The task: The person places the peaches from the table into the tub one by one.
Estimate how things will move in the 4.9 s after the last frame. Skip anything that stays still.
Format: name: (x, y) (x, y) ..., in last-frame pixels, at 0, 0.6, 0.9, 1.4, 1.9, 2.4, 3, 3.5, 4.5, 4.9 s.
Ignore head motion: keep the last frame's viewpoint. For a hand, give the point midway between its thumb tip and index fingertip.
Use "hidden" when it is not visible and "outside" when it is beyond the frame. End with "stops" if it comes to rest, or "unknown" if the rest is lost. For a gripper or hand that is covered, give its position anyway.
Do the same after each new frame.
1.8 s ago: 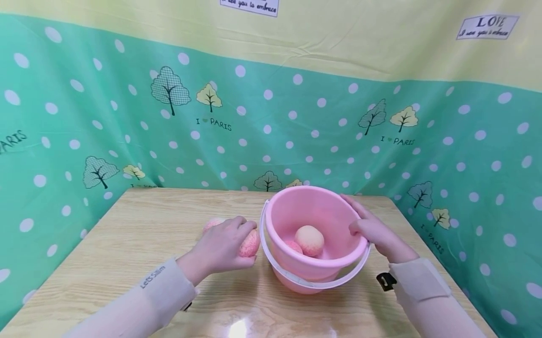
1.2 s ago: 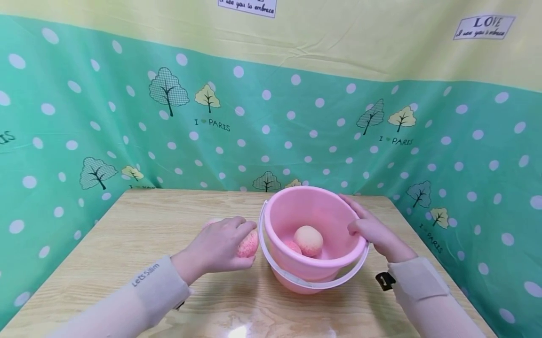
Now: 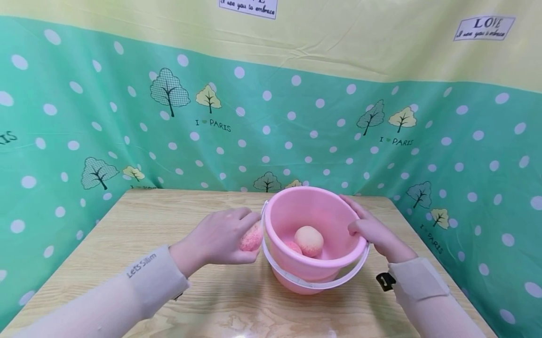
pink and cream peach: (250, 238) (255, 230) (257, 225) (266, 216) (271, 211) (274, 207) (281, 209) (288, 211) (301, 215) (304, 215)
left hand: (256, 236) (262, 231) (264, 226) (272, 216) (276, 212) (279, 208) (287, 211) (294, 212) (305, 218) (307, 218)

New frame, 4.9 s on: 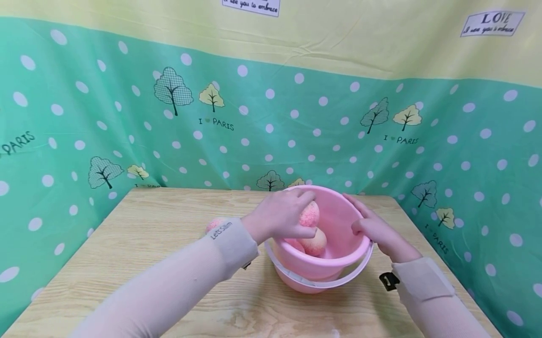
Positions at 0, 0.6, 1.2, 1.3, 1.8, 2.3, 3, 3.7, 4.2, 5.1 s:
pink and cream peach: (307, 214) (312, 214) (317, 215) (318, 217) (323, 253) stops
left hand: (310, 217) (316, 217) (322, 219) (323, 218) (323, 217) (321, 214) (315, 212) (301, 210) (290, 207) (275, 207)

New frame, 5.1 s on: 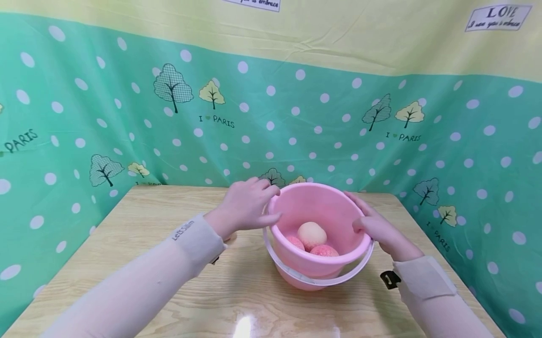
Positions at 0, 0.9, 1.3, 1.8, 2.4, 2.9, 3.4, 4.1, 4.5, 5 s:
pink and cream peach: (229, 238) (229, 238) (229, 238) (229, 238) (229, 238) (229, 238) (229, 238) (229, 238) (223, 222) (224, 222)
left hand: (275, 206) (259, 199) (247, 197) (238, 200) (233, 204) (233, 208) (229, 213) (226, 218) stops

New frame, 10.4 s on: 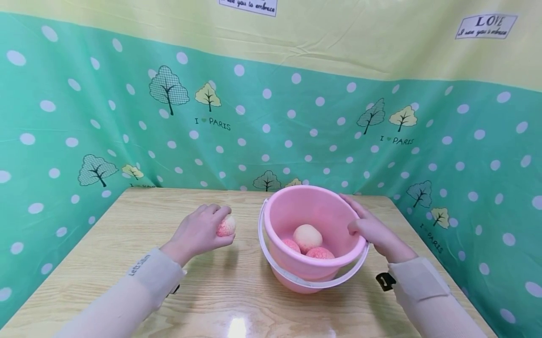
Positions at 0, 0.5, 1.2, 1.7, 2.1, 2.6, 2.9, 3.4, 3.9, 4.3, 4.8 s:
pink and cream peach: (225, 225) (225, 225) (227, 223) (231, 225) (234, 222) (236, 220) (236, 218) (238, 217) stops
left hand: (226, 226) (225, 226) (227, 224) (231, 224) (234, 223) (236, 221) (235, 219) (238, 219) (239, 218) stops

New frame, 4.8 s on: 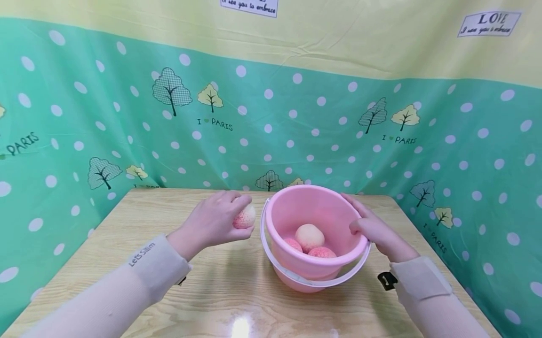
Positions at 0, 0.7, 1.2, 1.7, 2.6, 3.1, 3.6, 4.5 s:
pink and cream peach: (244, 216) (248, 214) (252, 211) (258, 208) (263, 202) (266, 200) (277, 200) (290, 203)
left hand: (245, 218) (251, 215) (255, 211) (260, 209) (267, 202) (270, 200) (279, 202) (294, 204)

